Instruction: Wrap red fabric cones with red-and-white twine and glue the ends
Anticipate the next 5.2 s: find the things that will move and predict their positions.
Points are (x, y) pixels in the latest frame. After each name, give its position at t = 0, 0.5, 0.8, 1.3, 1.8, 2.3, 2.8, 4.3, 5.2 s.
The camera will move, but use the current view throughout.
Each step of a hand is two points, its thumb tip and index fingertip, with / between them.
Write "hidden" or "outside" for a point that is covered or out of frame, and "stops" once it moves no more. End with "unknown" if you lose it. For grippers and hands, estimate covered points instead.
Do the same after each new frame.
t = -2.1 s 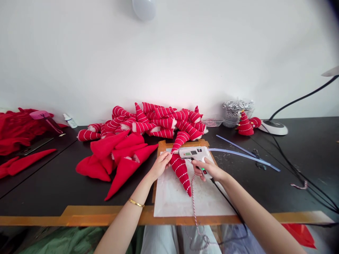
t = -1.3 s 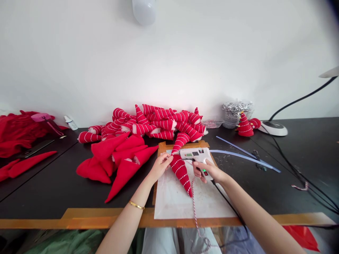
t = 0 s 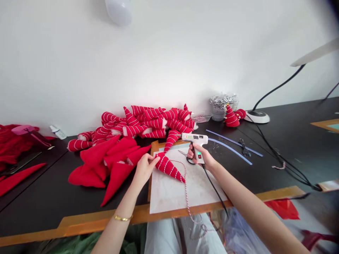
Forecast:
white hot glue gun: (197, 143) (197, 142) (194, 145) (187, 152) (189, 151) (187, 153) stops
left hand: (159, 157)/(153, 160) (174, 169)/(178, 163) (167, 149)/(165, 148) (162, 151)/(163, 149) (160, 152)/(158, 150) (158, 152)/(157, 152) stops
right hand: (193, 144)/(191, 149) (193, 144)/(191, 148) (188, 149)/(187, 155) (182, 158)/(183, 169) (184, 156)/(185, 165) (182, 160)/(183, 171) (181, 161)/(184, 172) (180, 160)/(185, 171) (180, 160)/(187, 170)

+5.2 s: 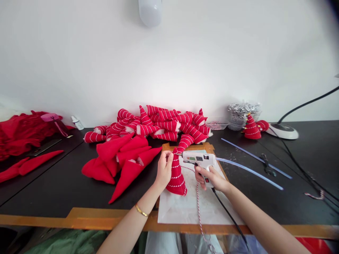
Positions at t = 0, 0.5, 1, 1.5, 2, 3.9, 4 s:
white hot glue gun: (202, 162) (202, 162) (202, 163) (203, 161) (207, 161) (229, 148) (228, 149)
twine-wrapped red fabric cone: (176, 176) (176, 177) (176, 177) (178, 175) (178, 175) hidden (192, 127)
right hand: (196, 168)/(202, 180) (195, 168)/(202, 181) (195, 168)/(202, 181) (196, 167)/(202, 181) (199, 166)/(204, 178) (230, 141)/(223, 147) (229, 141)/(222, 147)

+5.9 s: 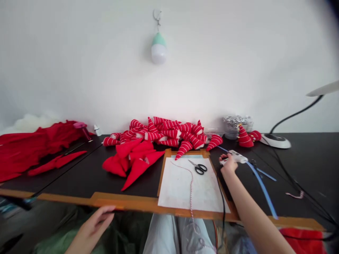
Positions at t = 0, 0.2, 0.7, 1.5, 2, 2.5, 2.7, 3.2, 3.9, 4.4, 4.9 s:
white hot glue gun: (236, 158) (239, 162) (236, 164) (235, 162) (215, 151) (197, 155) (197, 156) (196, 159) stops
plain red fabric cone: (136, 171) (136, 171) (140, 170) (176, 167) (173, 166) (172, 165) (171, 165) (175, 168) stops
left hand: (114, 212)/(116, 206) (127, 190)/(124, 181) (131, 183)/(128, 179) (179, 157)/(175, 154) (171, 151)/(172, 149) (170, 151)/(171, 151) (170, 151)/(170, 151) (173, 154)/(174, 153) (176, 155)/(178, 156) stops
right hand: (226, 151)/(227, 154) (229, 158)/(230, 160) (226, 162)/(227, 163) (226, 160)/(225, 162) (208, 153)/(207, 153) (192, 158)/(189, 161) (191, 158)/(189, 161) (190, 162)/(186, 161) (187, 162)/(185, 166) stops

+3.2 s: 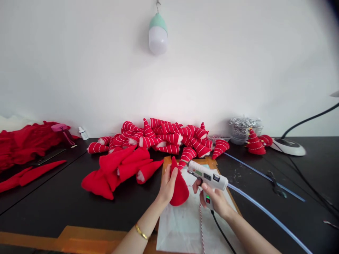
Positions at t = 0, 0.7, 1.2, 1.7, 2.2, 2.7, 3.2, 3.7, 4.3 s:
left hand: (176, 168)/(177, 166) (181, 170)/(182, 170) stops
right hand: (201, 183)/(194, 179) (198, 183)/(194, 186) (198, 183)/(194, 187) (197, 183)/(194, 184) (197, 183)/(194, 184) (196, 182)/(198, 191) (196, 182)/(200, 193) (196, 182)/(200, 193) (196, 181)/(199, 191)

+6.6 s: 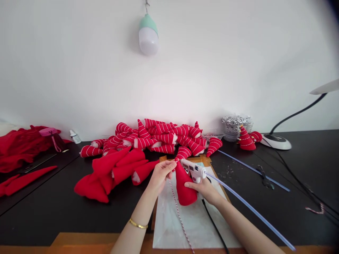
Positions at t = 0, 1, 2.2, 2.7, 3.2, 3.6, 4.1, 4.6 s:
white hot glue gun: (196, 171) (196, 172) (203, 173) stops
red-and-white twine: (179, 213) (178, 219) (180, 222) stops
right hand: (185, 183)/(184, 163) (187, 186)/(183, 176) (197, 178)/(192, 184) (195, 177)/(192, 187) stops

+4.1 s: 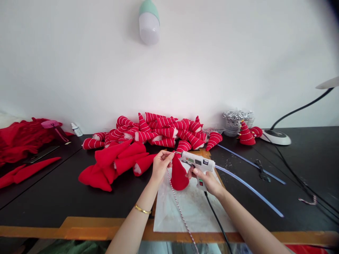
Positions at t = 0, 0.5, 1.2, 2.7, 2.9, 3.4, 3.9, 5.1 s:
white hot glue gun: (200, 164) (200, 165) (200, 165) (232, 169) stops
plain red fabric cone: (179, 175) (179, 175) (179, 175) (184, 173) (182, 178) (182, 194) (165, 191) (169, 196)
red-and-white twine: (179, 208) (179, 209) (179, 208) (190, 232) outside outside outside outside
left hand: (174, 153)/(171, 156) (174, 153)/(171, 155) (173, 153)/(170, 155) (177, 164)/(170, 161) (186, 201)/(179, 195) (171, 195)/(161, 177) (161, 174)/(168, 173) (165, 182)/(179, 186)
right hand: (193, 169)/(190, 177) (193, 169)/(190, 178) (193, 169)/(190, 178) (198, 189)/(189, 189) (192, 186)/(173, 193) (176, 219)/(174, 214) outside/(172, 245) outside

